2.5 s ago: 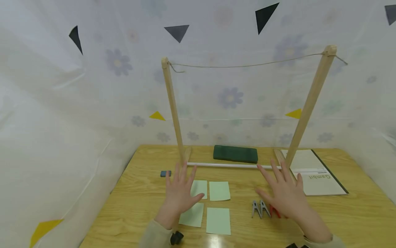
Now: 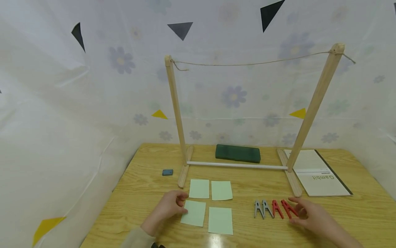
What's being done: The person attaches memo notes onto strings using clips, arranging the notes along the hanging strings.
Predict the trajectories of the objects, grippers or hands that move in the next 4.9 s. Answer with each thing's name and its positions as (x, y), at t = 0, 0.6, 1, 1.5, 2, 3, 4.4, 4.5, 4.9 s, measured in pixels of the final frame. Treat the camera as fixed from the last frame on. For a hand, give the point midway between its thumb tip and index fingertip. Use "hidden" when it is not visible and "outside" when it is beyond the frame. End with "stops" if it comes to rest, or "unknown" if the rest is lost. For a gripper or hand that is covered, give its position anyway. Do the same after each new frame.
light green memo note: (194, 214) (194, 214) (194, 214) (194, 215) (193, 216) (193, 218) (191, 206) (191, 204) (193, 190)
red clothespin: (288, 209) (288, 209) (288, 209) (289, 208) (290, 208) (291, 208) (288, 186) (288, 182) (285, 172)
left hand: (189, 206) (189, 208) (189, 208) (189, 209) (189, 210) (189, 212) (188, 193) (189, 190) (189, 179)
right hand: (290, 210) (289, 211) (289, 213) (289, 213) (290, 212) (292, 213) (293, 190) (293, 186) (291, 176)

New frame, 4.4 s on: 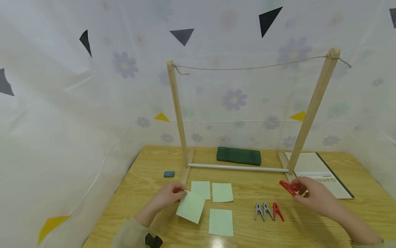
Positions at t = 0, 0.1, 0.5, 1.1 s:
light green memo note: (191, 207) (191, 204) (193, 191) (195, 176)
red clothespin: (288, 187) (288, 184) (285, 174) (275, 159)
left hand: (189, 194) (189, 191) (190, 180) (190, 167)
right hand: (293, 192) (293, 188) (291, 177) (281, 160)

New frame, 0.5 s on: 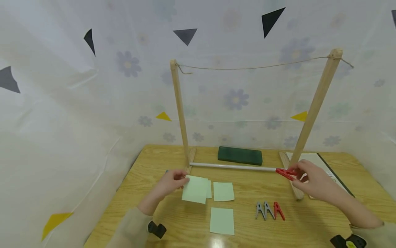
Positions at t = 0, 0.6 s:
light green memo note: (195, 189) (197, 175)
red clothespin: (286, 174) (276, 158)
left hand: (191, 179) (192, 166)
right hand: (292, 177) (282, 160)

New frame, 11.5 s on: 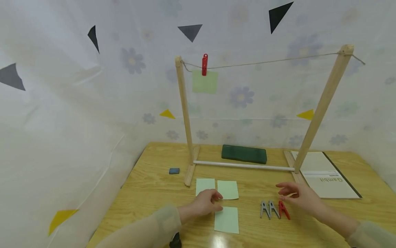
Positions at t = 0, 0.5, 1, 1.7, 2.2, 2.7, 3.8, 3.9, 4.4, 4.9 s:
light green memo note: (226, 220) (226, 220) (226, 220) (226, 220) (226, 220) (226, 222) (228, 214) (228, 214) (229, 209) (229, 201)
red clothespin: (283, 209) (283, 209) (283, 209) (283, 208) (283, 208) (285, 208) (286, 215) (286, 213) (289, 198) (289, 189)
left hand: (224, 205) (224, 209) (224, 211) (223, 213) (223, 212) (223, 212) (221, 210) (222, 209) (223, 204) (223, 196)
right hand: (279, 192) (284, 200) (285, 207) (283, 209) (282, 210) (283, 210) (290, 212) (290, 211) (292, 197) (290, 190)

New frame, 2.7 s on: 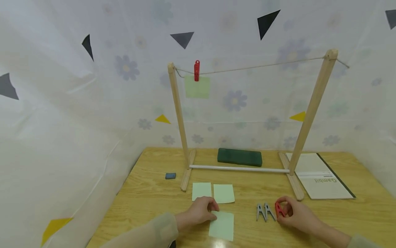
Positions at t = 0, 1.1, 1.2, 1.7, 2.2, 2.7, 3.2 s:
light green memo note: (222, 225) (224, 218) (224, 217) (224, 212) (225, 204) (226, 191) (225, 175)
red clothespin: (280, 210) (281, 216) (281, 215) (284, 199) (283, 191) (278, 174) (277, 158)
left hand: (219, 216) (217, 214) (218, 213) (218, 207) (219, 200) (220, 184) (218, 171)
right hand: (279, 212) (285, 214) (285, 212) (287, 199) (284, 192) (279, 176) (278, 157)

